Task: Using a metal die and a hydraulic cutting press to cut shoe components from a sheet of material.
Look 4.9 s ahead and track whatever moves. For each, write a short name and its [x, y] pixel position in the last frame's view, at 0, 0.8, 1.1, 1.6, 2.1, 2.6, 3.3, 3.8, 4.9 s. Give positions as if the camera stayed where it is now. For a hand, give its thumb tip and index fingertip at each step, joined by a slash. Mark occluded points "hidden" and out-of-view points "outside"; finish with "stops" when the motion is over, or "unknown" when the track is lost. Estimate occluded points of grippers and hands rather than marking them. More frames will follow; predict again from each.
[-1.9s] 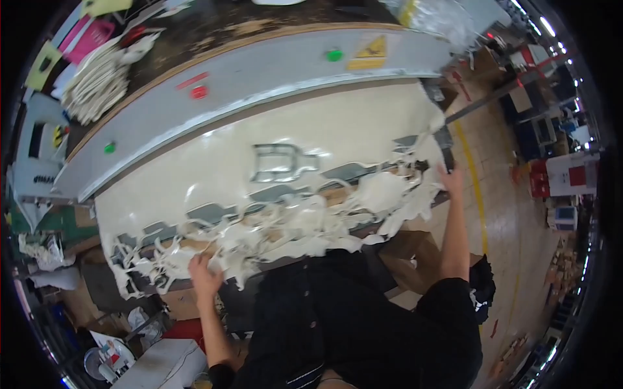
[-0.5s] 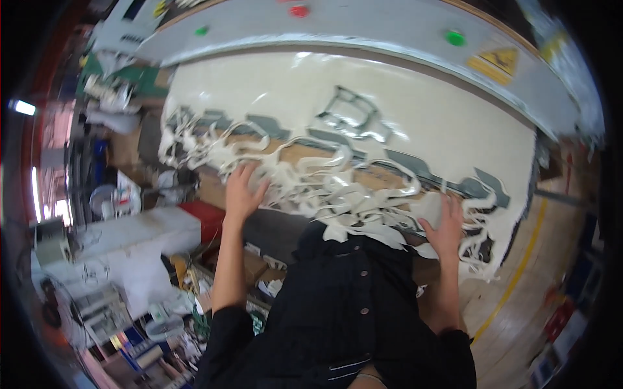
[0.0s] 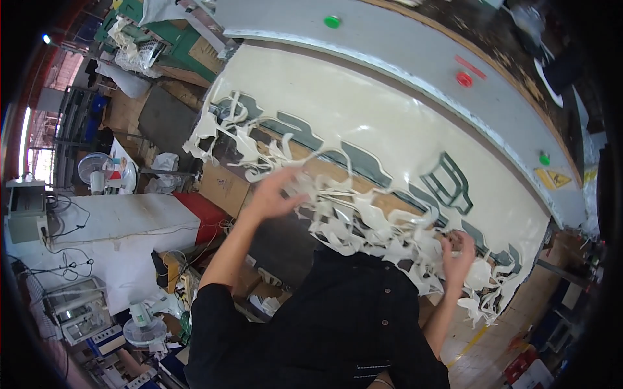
cream glossy material sheet: [375, 165] [376, 157] [389, 151] [411, 168] [411, 168] [411, 168] [384, 167] [385, 168] [366, 154]
left hand: [304, 195]/[303, 171] [191, 154]/[184, 138] [239, 85]/[233, 64] outside outside [470, 6]/[474, 7] [332, 149]/[336, 141] [317, 145]/[323, 143] [359, 148]/[361, 117]
right hand: [444, 243]/[457, 232] [355, 241]/[352, 237] [362, 217]/[377, 206] [347, 230]/[353, 220] [347, 236]/[354, 221] [378, 220]/[390, 211] [443, 215]/[459, 216] [447, 230]/[451, 229] [447, 213]/[470, 182]

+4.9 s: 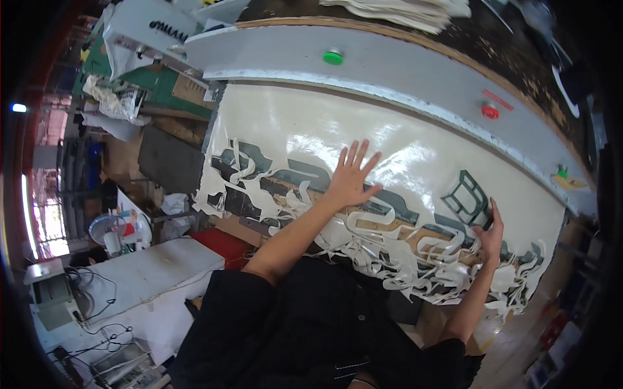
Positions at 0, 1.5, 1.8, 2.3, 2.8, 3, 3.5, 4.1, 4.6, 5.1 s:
green metal cutting die: [469, 201] [260, 129] [257, 131] [256, 130] [257, 131] [261, 132] [252, 128] [254, 129] [254, 114] [249, 108]
left hand: [381, 186]/[379, 152] [243, 144]/[240, 138] [242, 147]/[239, 139] [241, 149]/[239, 136] [244, 148]/[241, 133] [248, 148]/[245, 133] [238, 146]/[235, 135] [238, 145]/[236, 136] [253, 131]/[246, 127] [271, 122]/[242, 92]
right hand: [472, 231]/[491, 198] [283, 142]/[286, 135] [275, 146]/[281, 137] [276, 153]/[285, 139] [285, 147]/[295, 136] [289, 147]/[300, 136] [266, 150]/[276, 139] [267, 150]/[277, 139] [264, 149]/[271, 145] [278, 151]/[285, 140]

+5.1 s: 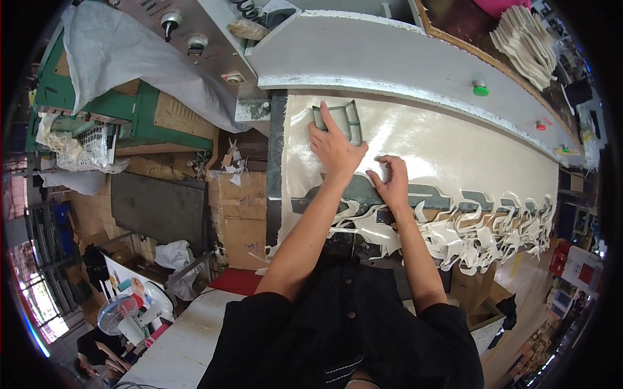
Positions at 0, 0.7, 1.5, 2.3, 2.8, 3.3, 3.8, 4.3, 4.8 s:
green metal cutting die: [338, 126] [336, 138] [341, 150] [334, 150] [335, 151] [331, 150] [327, 140] hidden hidden
sliding press table: [423, 216] [423, 216] [423, 216] [423, 216] [423, 216] [423, 216] [423, 216] [429, 201] [418, 203]
left hand: [365, 142]/[320, 105] [326, 167]/[292, 128] [328, 171]/[294, 147] [325, 173]/[292, 147] [326, 173]/[292, 149] [323, 172]/[290, 149] [319, 166]/[285, 143] [364, 247]/[366, 231] [369, 242]/[370, 229]
right hand: [371, 174]/[380, 161] [361, 163]/[360, 147] [357, 176]/[362, 157] [357, 174]/[357, 159] [355, 175]/[355, 159] [352, 175]/[351, 159] [348, 166]/[350, 150] [451, 139]/[450, 147] [381, 244]/[392, 233]

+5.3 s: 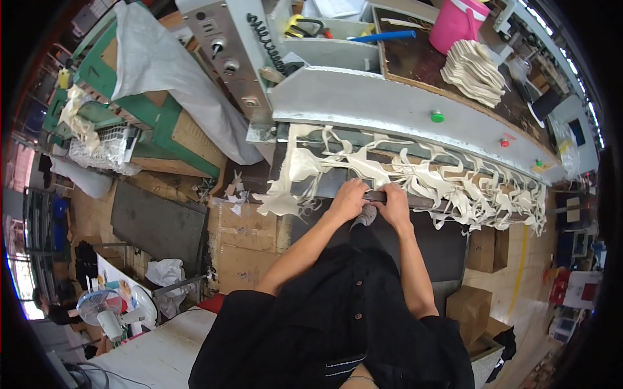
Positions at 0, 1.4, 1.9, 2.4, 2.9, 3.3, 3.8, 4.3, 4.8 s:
green metal cutting die: hidden [332, 151] [329, 145] [292, 104] [342, 135] [349, 134] [348, 141] stops
sliding press table: [404, 173] [401, 188] stops
left hand: [367, 202]/[367, 192] [312, 161]/[308, 157] [347, 160]/[347, 150] [312, 107]/[309, 97] [337, 112]/[337, 118] [336, 143]/[332, 126] [330, 149]/[329, 141] [326, 153]/[323, 143] [325, 152]/[323, 144]
right hand: [375, 204]/[382, 193] [351, 159]/[344, 127] [351, 169]/[363, 136] [349, 167]/[361, 136] [359, 149]/[366, 131] [365, 144]/[369, 128] [365, 145]/[370, 129] [370, 146]/[376, 133] [370, 147]/[376, 134]

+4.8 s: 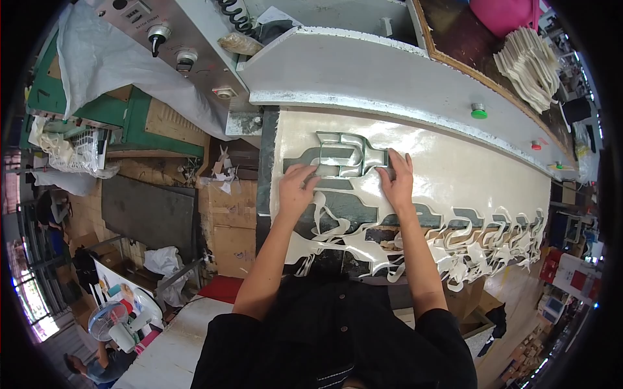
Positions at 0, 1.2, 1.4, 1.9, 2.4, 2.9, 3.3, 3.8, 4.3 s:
green metal cutting die: [349, 156] [352, 154] [353, 153] [350, 135] hidden hidden hidden [346, 147] [357, 155]
sliding press table: [401, 236] [401, 236] [401, 236] [397, 228] [411, 200] [426, 206] [423, 194] [428, 231] [428, 231]
left hand: [318, 177]/[315, 165] [322, 179]/[319, 163] [322, 177]/[319, 160] [367, 255]/[370, 240] [380, 229]/[376, 217] [382, 234]/[379, 221] [370, 243]/[369, 228] [388, 157]/[384, 143] [371, 168]/[372, 144]
right hand: [379, 168]/[389, 150] [380, 168]/[389, 148] [381, 167]/[390, 147] [421, 147]/[423, 142] [430, 162]/[431, 161] [397, 230]/[409, 215] [387, 241]/[398, 230] [391, 185]/[396, 178] [386, 196]/[393, 191]

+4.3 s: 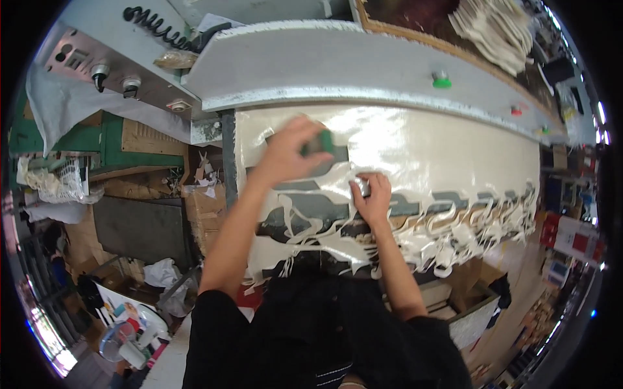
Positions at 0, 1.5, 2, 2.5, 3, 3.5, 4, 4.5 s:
green metal cutting die: [313, 144] [336, 233] [368, 229] [367, 200] [406, 245] [323, 234] [350, 244] [328, 238]
cream U-shaped cut pieces: hidden hidden hidden [376, 191] [448, 241] [479, 154] outside [379, 4]
left hand: [325, 156]/[322, 131] [319, 283]/[306, 274] [352, 284]/[352, 272] [372, 261]/[380, 256] [394, 285]/[398, 292] [322, 272]/[320, 273] [339, 284]/[340, 284] [317, 280]/[317, 279]
right hand: [354, 182]/[360, 176] [400, 262]/[371, 211] [375, 298]/[385, 222] [402, 270]/[402, 253] [496, 267]/[492, 258] [523, 191]/[518, 189] outside [436, 33]/[448, 29]

